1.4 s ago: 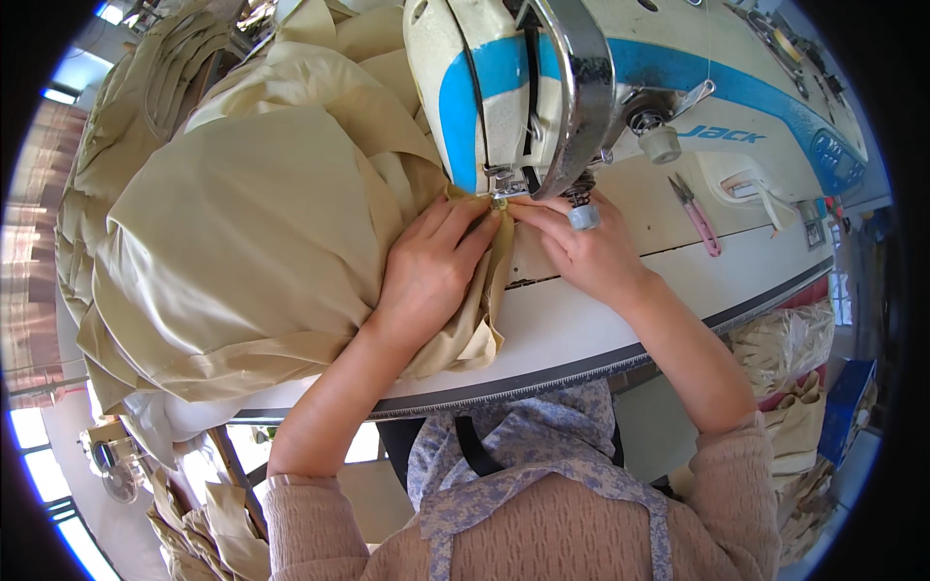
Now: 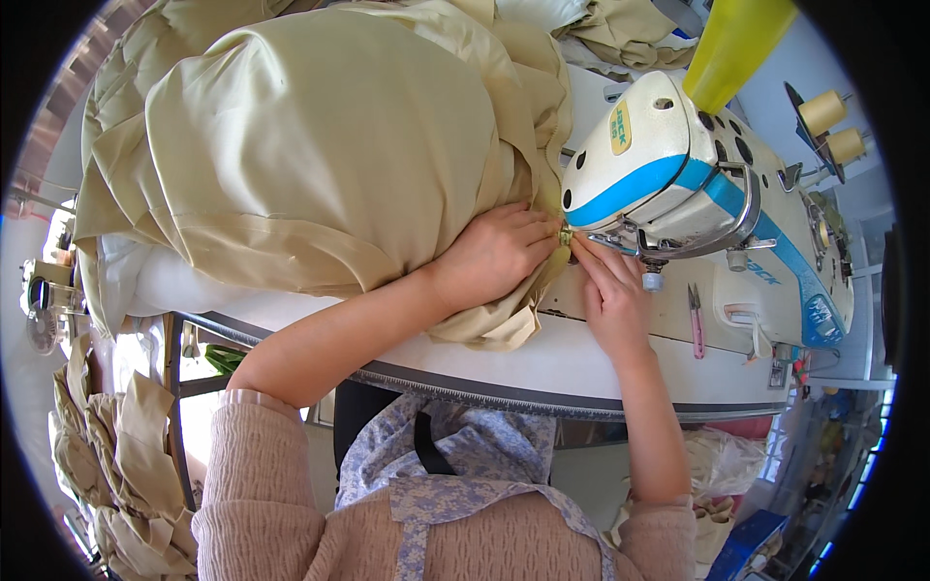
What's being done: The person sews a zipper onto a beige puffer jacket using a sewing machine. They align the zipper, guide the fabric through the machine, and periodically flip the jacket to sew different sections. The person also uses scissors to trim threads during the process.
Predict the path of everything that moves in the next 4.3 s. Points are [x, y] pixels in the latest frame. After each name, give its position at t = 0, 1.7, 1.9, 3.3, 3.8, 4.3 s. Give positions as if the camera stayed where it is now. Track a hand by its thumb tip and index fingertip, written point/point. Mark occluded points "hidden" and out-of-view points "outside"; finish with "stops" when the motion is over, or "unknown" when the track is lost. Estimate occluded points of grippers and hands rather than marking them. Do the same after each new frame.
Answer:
beige puffer jacket with white padding: [334, 167] [290, 320] [285, 316] [125, 443] [164, 384] [194, 412]
left hand: [534, 256]/[553, 237] [443, 80]/[430, 73] [427, 81]/[420, 78] unknown
right hand: [594, 277]/[577, 244] [537, 440]/[558, 396] [544, 361]/[580, 286] [310, 479]/[316, 475] [369, 356]/[340, 310] [482, 362]/[472, 331]

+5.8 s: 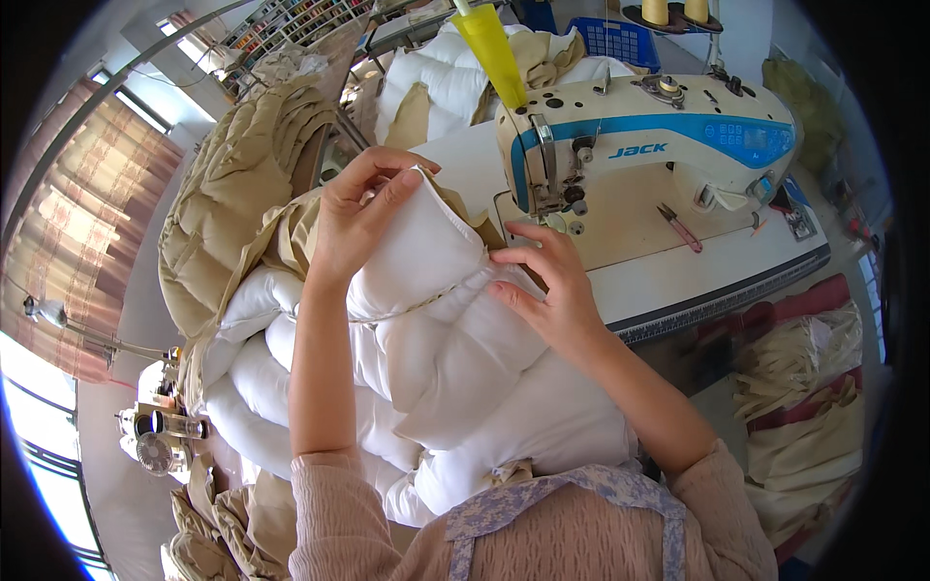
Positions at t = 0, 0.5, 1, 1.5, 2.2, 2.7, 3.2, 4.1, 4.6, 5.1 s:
beige puffer jacket with white padding: [400, 341] [400, 338] [401, 344] [407, 341] [402, 337] [414, 342] [410, 327] [408, 321] [418, 328] [418, 322]
left hand: [415, 178]/[420, 172] [387, 184]/[390, 172] [509, 229]/[506, 219] [559, 280]/[550, 283] [549, 279]/[552, 270] [547, 307]/[553, 286] [543, 272]/[552, 253] [539, 257]/[545, 244] [535, 323]/[511, 328] [526, 297]/[513, 294]
right hand: [491, 289]/[497, 258] [493, 272]/[517, 273] [530, 379]/[527, 398] [568, 282]/[575, 278] [560, 273]/[565, 276] [557, 272]/[564, 274] [557, 242]/[562, 248] [575, 273]/[586, 293] [542, 397]/[535, 403] [548, 388]/[534, 365]

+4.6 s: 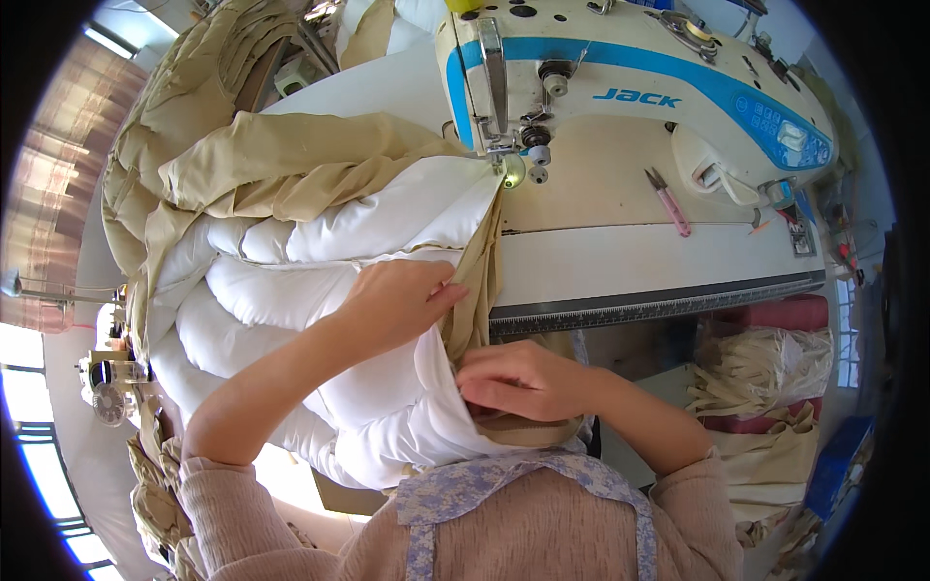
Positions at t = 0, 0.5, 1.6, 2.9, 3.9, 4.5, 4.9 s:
beige puffer jacket with white padding: [320, 290] [326, 278] [330, 274] [329, 254] [349, 255] [338, 250] [312, 282]
left hand: [466, 289]/[439, 289] [460, 256]/[446, 248] [461, 250]/[460, 235] [491, 239]/[503, 233] [490, 246]/[500, 234] [477, 219]/[491, 196] [218, 362]/[163, 360]
right hand: [456, 394]/[450, 393] [476, 364]/[463, 334] [507, 276]/[495, 231] [520, 285]/[503, 258] [519, 284]/[506, 263] [520, 264]/[501, 234] [537, 347]/[510, 326]

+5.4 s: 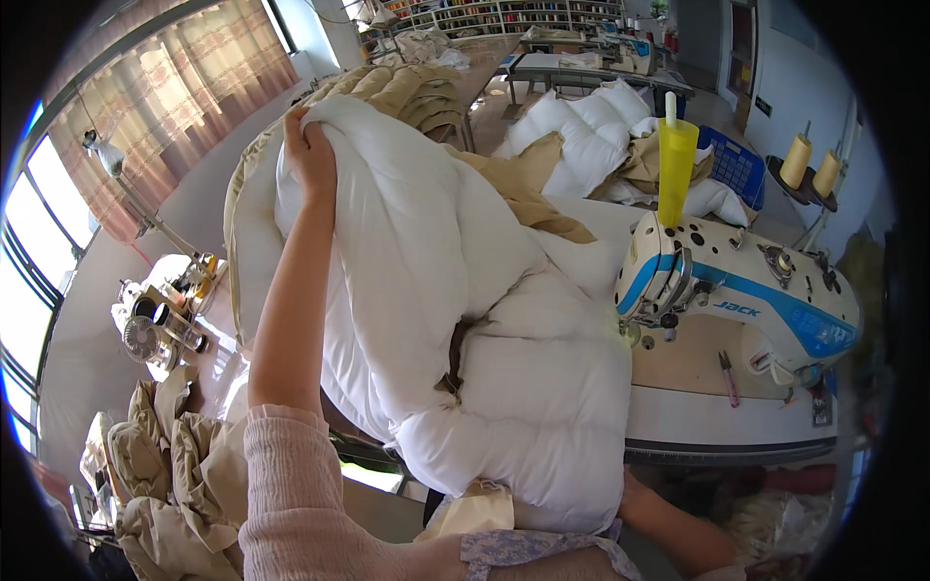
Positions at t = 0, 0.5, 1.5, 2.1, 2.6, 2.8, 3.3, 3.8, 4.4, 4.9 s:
beige puffer jacket with white padding: [443, 298] [483, 321] [511, 327] [502, 327] [500, 326] [503, 315] [499, 309] [513, 322] [503, 330] [502, 306]
left hand: [309, 134]/[311, 122] [587, 453]/[554, 434] [580, 425]/[588, 424] [572, 427]/[599, 421] [572, 423]/[601, 418] [579, 400]/[610, 397] [576, 419]/[575, 409] [575, 427]/[589, 413] [590, 430]/[596, 425] [604, 364]/[606, 360]
right hand: [559, 470]/[543, 450] [466, 484]/[470, 449] [562, 484]/[556, 467] [564, 495]/[558, 477] [571, 489]/[565, 475] [581, 464]/[575, 451] [557, 494]/[553, 487] [554, 506]/[552, 495] [560, 507]/[565, 501] [579, 430]/[578, 424]

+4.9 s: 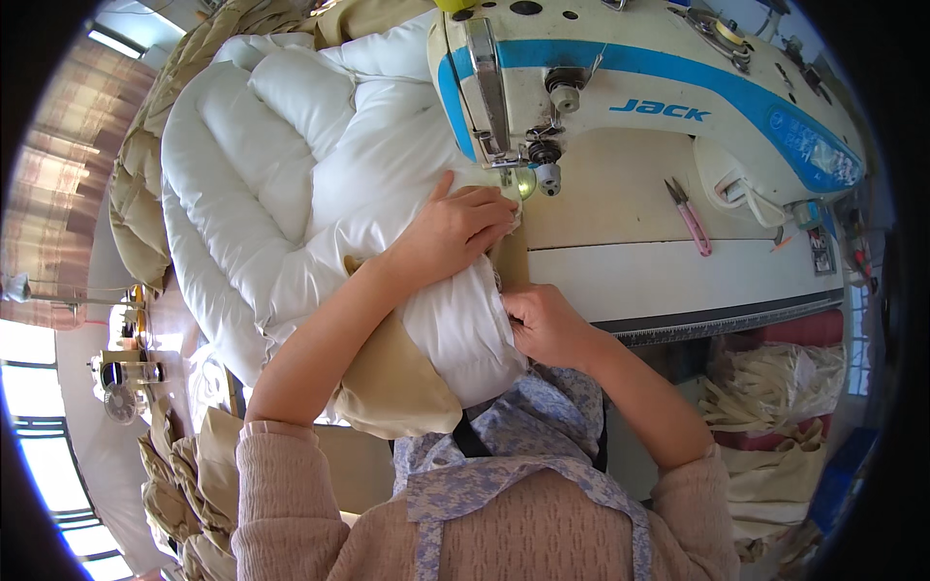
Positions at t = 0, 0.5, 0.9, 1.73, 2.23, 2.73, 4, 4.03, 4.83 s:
beige puffer jacket with white padding: [334, 211] [330, 227] [338, 230] [335, 204] [330, 206] [337, 207] [324, 183] stops
left hand: [499, 231]/[502, 224] [462, 317]/[455, 305] [500, 325]/[517, 314] [498, 245]/[508, 225] [448, 271]/[451, 246] [452, 311]/[460, 283] [496, 229]/[512, 218] [495, 227]/[510, 216] [400, 306]/[408, 280]
right hand: [490, 325]/[487, 318] [491, 415]/[479, 401] [502, 438]/[487, 422] [507, 370]/[490, 359] [472, 458]/[469, 425] [497, 421]/[490, 395] [493, 360]/[502, 350] [493, 357]/[499, 344] [516, 352]/[503, 334]

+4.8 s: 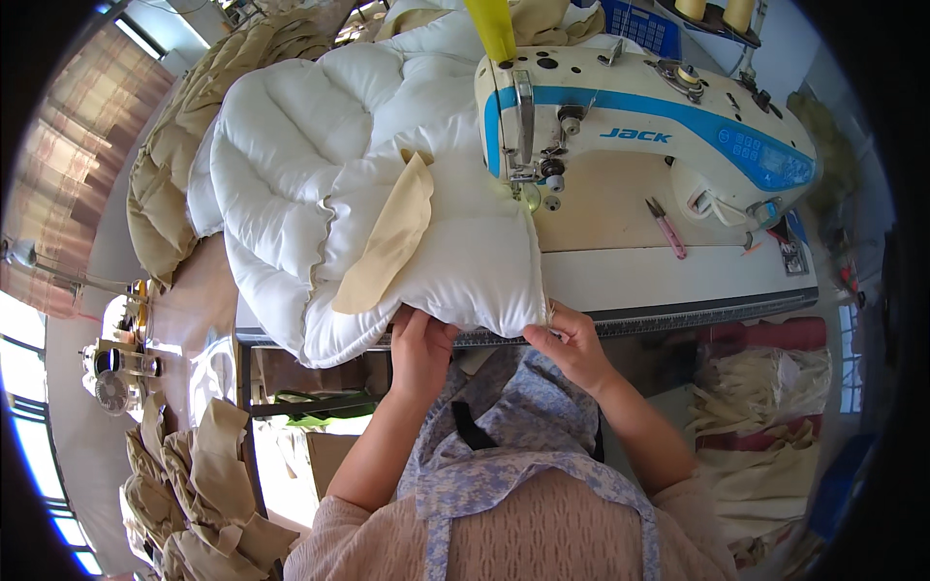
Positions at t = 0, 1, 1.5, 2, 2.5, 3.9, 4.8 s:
beige puffer jacket with white padding: [371, 189] [380, 177] [385, 172] [389, 169] [390, 171] [361, 173] [393, 168]
left hand: [423, 298]/[430, 278] [436, 224]/[424, 197] [448, 220]/[434, 194] [457, 216]/[443, 190] [459, 217]/[446, 191] [441, 229]/[433, 209] [447, 210]/[443, 191]
right hand: [525, 335]/[513, 323] [516, 347]/[515, 330] [513, 352]/[518, 340] [510, 355]/[516, 345] [508, 358]/[516, 346] [518, 345]/[528, 339] [508, 349]/[516, 342]

